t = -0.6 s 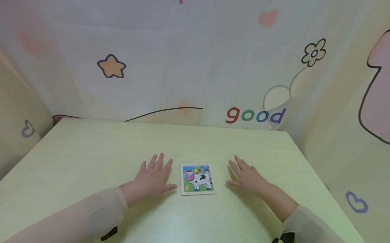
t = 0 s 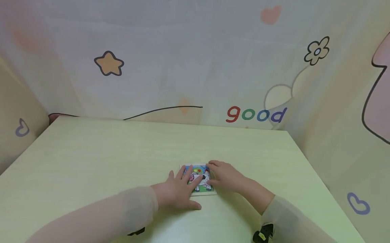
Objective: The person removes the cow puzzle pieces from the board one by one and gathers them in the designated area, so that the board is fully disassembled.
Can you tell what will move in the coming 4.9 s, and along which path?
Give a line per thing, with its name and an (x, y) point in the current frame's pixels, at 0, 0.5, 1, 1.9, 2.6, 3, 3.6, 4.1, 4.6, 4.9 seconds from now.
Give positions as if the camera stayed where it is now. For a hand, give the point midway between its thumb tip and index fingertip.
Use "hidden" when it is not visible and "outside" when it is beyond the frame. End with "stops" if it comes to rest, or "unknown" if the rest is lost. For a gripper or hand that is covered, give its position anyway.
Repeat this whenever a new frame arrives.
blue corner puzzle piece with red roof: (205, 169) (206, 169) (206, 169) (215, 167) (243, 168) (254, 170) (263, 170) stops
right hand: (208, 170) (208, 171) (210, 163) (219, 160) (244, 160) (254, 162) (262, 164) (262, 162) (255, 158) (227, 163)

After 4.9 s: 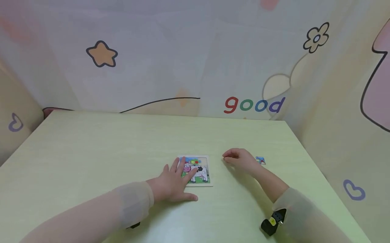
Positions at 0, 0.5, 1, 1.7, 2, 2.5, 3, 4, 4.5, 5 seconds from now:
blue puzzle piece with yellow-green trees: (194, 161) (194, 161) (195, 159) (220, 158) (233, 153) (240, 158) stops
right hand: (225, 155) (203, 159) (202, 155) (226, 153) (238, 150) (244, 155) (247, 156) (194, 154) (189, 153) (186, 152)

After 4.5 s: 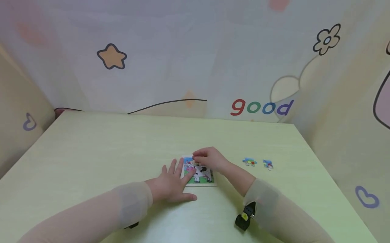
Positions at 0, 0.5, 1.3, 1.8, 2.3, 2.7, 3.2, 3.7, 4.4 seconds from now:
blue corner puzzle piece with cow's horns: (188, 161) (188, 161) (197, 158) (213, 156) (225, 156) (230, 158) stops
right hand: (195, 155) (193, 154) (200, 153) (215, 151) (226, 151) (230, 153) (230, 154) (209, 165) (210, 165)

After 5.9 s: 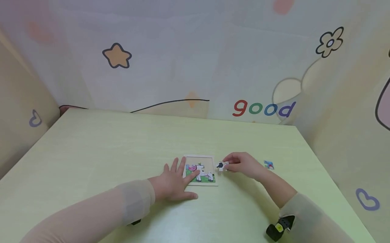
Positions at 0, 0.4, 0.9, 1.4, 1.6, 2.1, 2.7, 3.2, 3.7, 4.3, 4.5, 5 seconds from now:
puzzle piece with black-spotted cow rump: (222, 166) (241, 168) (260, 172) (268, 176) (270, 178) stops
right hand: (224, 162) (241, 161) (259, 167) (266, 171) (268, 171) (269, 173) (269, 173) (265, 168) (234, 165) (204, 165) (203, 165) (202, 162)

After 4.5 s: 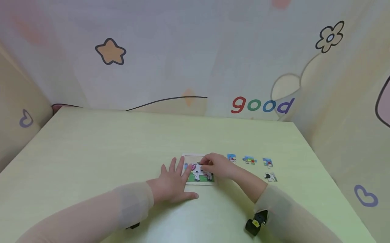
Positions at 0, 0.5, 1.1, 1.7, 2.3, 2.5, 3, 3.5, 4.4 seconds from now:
white puzzle piece with cow's torso: (198, 168) (198, 167) (211, 163) (243, 170) (252, 175) stops
right hand: (201, 164) (201, 161) (215, 156) (244, 161) (251, 167) (252, 167) (240, 161) (199, 163) (195, 161)

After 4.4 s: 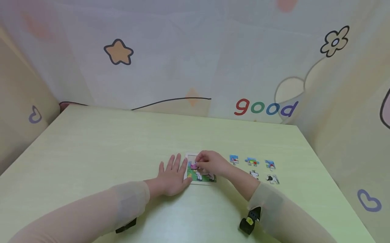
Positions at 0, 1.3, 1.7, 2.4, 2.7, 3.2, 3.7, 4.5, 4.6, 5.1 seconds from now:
puzzle piece with pink cow snout: (193, 166) (236, 171) (237, 172) hidden hidden hidden (236, 172) stops
green corner puzzle piece with cow's hind legs: (211, 178) (211, 178) (211, 178) (211, 178) (212, 177) (213, 176) (238, 179) (267, 187) (270, 188) (278, 194)
left hand: (191, 165) (192, 165) (199, 175) (208, 191) stops
right hand: (197, 161) (237, 165) (238, 167) (215, 169) (212, 169) (216, 166) (238, 169) (264, 177) (266, 177) (272, 182)

